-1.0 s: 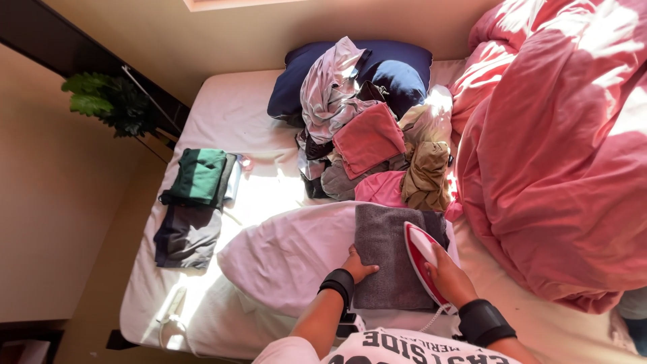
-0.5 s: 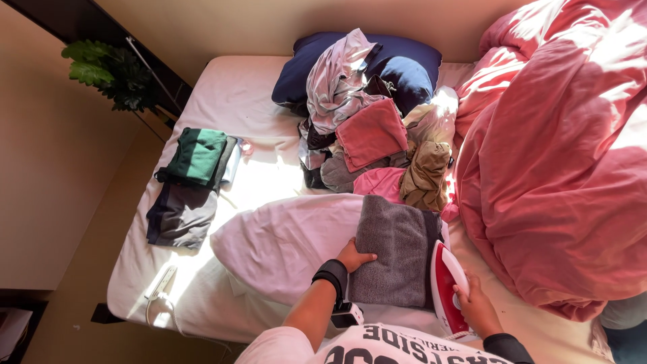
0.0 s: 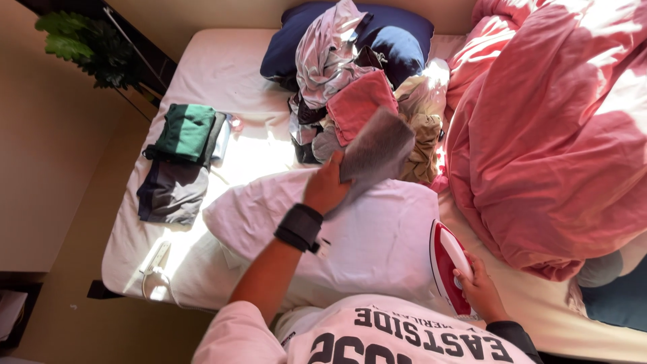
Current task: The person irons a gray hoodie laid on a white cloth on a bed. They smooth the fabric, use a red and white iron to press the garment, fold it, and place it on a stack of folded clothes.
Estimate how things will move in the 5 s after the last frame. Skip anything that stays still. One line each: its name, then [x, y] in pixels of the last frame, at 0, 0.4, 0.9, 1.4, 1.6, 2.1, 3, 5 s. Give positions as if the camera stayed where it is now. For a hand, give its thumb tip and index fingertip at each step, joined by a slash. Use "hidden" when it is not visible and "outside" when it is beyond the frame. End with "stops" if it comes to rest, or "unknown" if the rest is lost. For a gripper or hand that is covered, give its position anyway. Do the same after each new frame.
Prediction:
gray folded sweatshirt: [374, 154] [349, 210] [348, 218] [348, 218] [348, 218] [348, 218] [356, 215] [157, 74]
red and white iron: [452, 268] [452, 260] [367, 231] [353, 234] [395, 240] [507, 281] [463, 258] [463, 258]
left hand: [354, 183]/[343, 159] [351, 254]/[358, 242] [326, 284]/[333, 276] [292, 253]/[292, 245] [325, 230]/[321, 212] [388, 254]/[387, 213] [330, 242]/[315, 237] [154, 82]/[152, 81]
right hand: [456, 270]/[464, 254] [454, 264]/[463, 246] [367, 236]/[371, 215] [343, 233]/[344, 217] [394, 237]/[399, 222] [486, 286]/[487, 266] [446, 240]/[447, 236] unknown

